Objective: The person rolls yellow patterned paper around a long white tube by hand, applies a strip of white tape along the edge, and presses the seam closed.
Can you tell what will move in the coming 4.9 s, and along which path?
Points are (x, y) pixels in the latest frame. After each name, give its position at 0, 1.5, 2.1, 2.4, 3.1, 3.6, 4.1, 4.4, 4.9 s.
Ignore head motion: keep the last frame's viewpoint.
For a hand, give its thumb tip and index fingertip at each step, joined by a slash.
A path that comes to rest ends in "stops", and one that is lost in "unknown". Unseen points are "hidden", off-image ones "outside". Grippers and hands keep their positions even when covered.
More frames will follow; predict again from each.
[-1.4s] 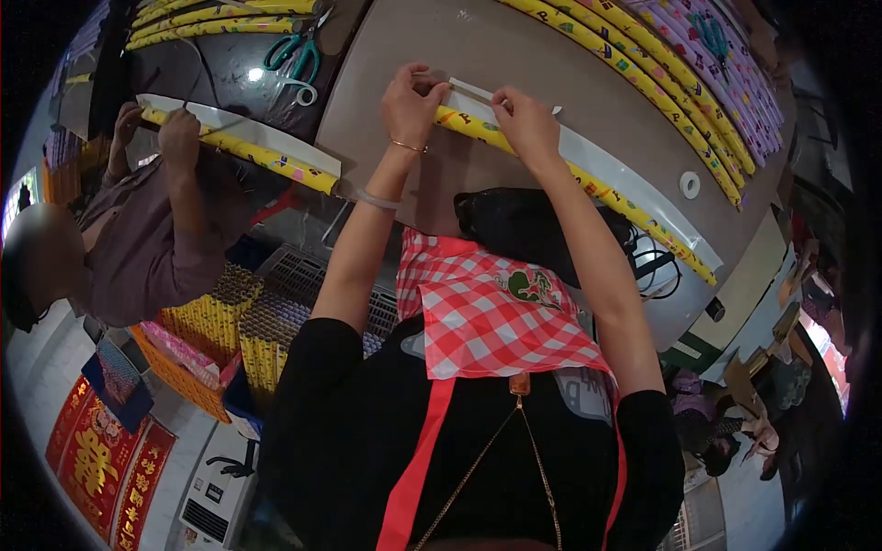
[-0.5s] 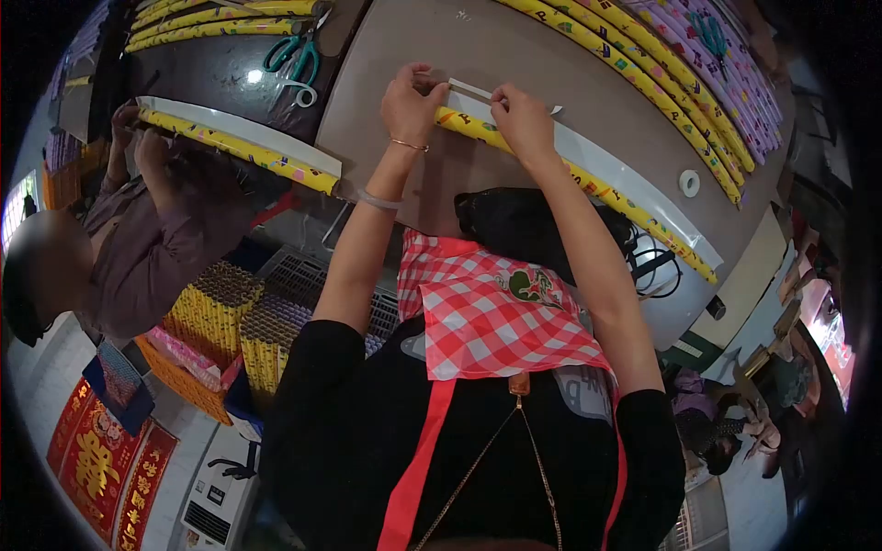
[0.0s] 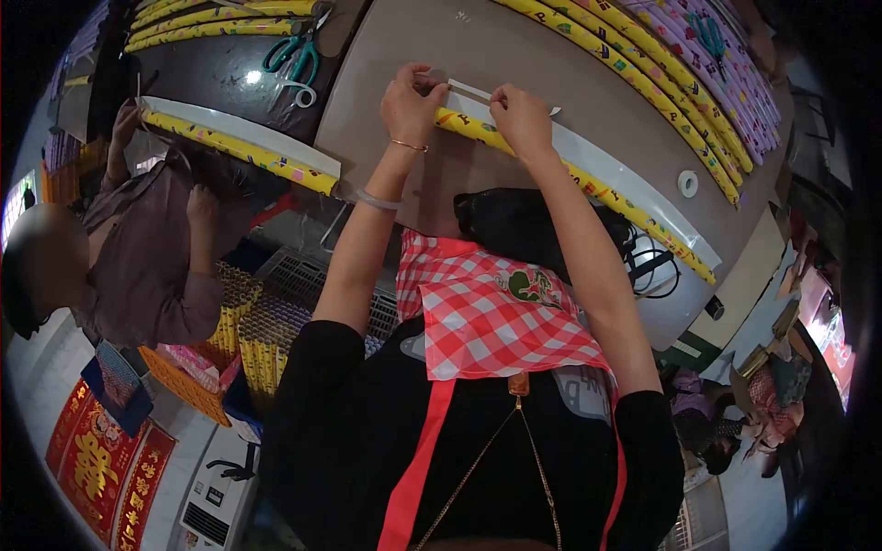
yellow patterned paper-wrapped tube: (586, 180) (601, 189) stops
long thin tan tape strip: (485, 95) (518, 112) (569, 172) (565, 166) (573, 152) (587, 147) stops
left hand: (443, 87)/(427, 71) (479, 98)/(472, 91) stops
right hand: (498, 100)/(498, 100) (498, 101)/(498, 97) (546, 111)/(543, 103) (593, 136)/(594, 134) (550, 133)/(554, 127) (583, 146)/(585, 147) stops

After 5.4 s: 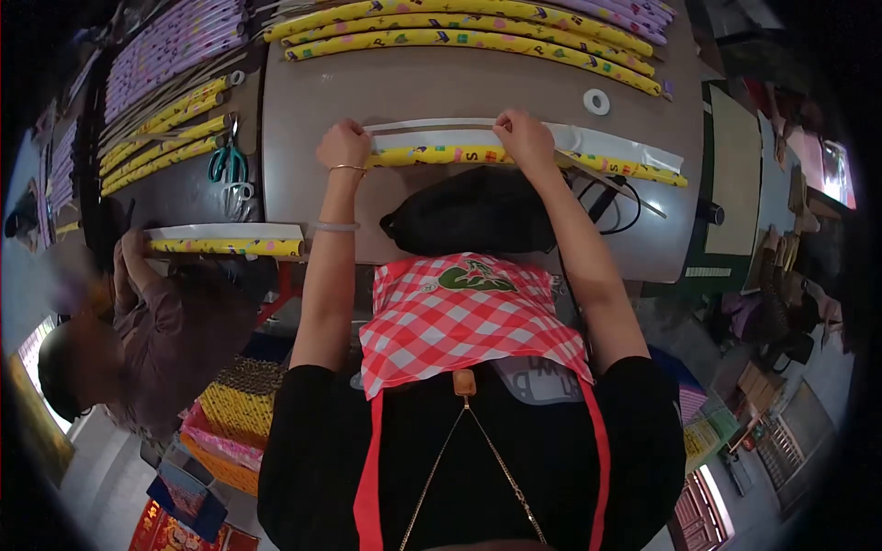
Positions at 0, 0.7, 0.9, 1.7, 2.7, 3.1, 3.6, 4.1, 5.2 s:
long thin tan tape strip: (507, 129) (516, 128) (513, 128) (510, 122) (448, 132) (442, 126) (499, 131) (494, 123) (473, 141)
left hand: (368, 133)/(360, 132) (430, 120)/(425, 123) (466, 120)/(459, 121) (467, 123)/(465, 125) (377, 136)/(367, 137) (377, 136)/(367, 136) (375, 134)/(366, 134) (404, 129)/(398, 128) (432, 130)/(429, 120)
right hand: (497, 130)/(503, 126) (522, 126)/(525, 122) (525, 120)/(527, 121) (548, 127)/(541, 125) (393, 128)/(395, 118) (414, 121)/(413, 112) (532, 134)/(531, 128) (497, 129)/(498, 121) (479, 141)/(488, 139)

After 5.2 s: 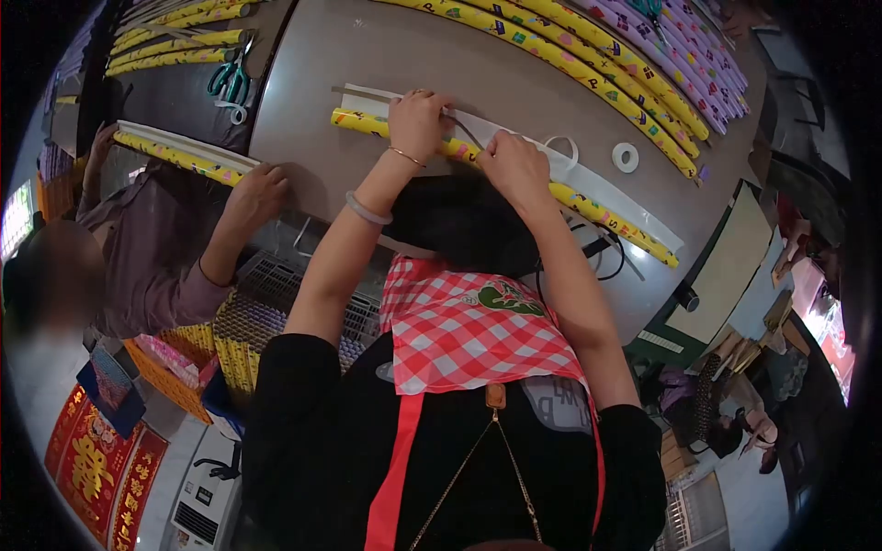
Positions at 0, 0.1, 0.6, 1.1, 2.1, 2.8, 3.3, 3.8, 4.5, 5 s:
long thin tan tape strip: (482, 147) (482, 146) (480, 141) (465, 143) (407, 134) (345, 127) (333, 119) (357, 166) (368, 182) (367, 184)
left hand: (446, 119)/(447, 108) (445, 119)/(446, 108) (427, 102)/(421, 95) (470, 125)/(444, 131) (418, 122)/(411, 119) (355, 117)/(356, 126) (325, 111)/(330, 122) (387, 121)/(389, 122) (378, 93)/(371, 88) (377, 92)/(371, 86)
right hand: (489, 152)/(498, 152) (487, 153)/(497, 151) (485, 149)/(495, 149) (471, 149)/(476, 148) (457, 127)/(466, 120) stops

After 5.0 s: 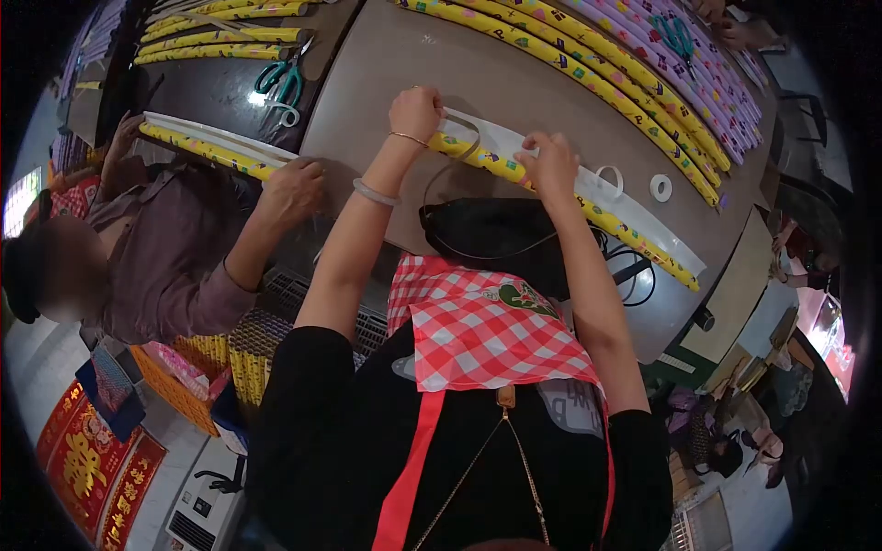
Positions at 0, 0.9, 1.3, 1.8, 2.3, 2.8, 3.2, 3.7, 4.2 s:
long thin tan tape strip: (426, 201) (431, 207) (427, 208) (436, 207) (498, 196) (560, 212) (570, 216) (567, 214) (568, 208)
right hand: (521, 156)/(531, 146) (504, 124)/(513, 133) (475, 135)/(483, 138) (450, 124)/(456, 124) (504, 144)/(504, 145) (553, 166)/(556, 168) (562, 166)/(569, 169) stops

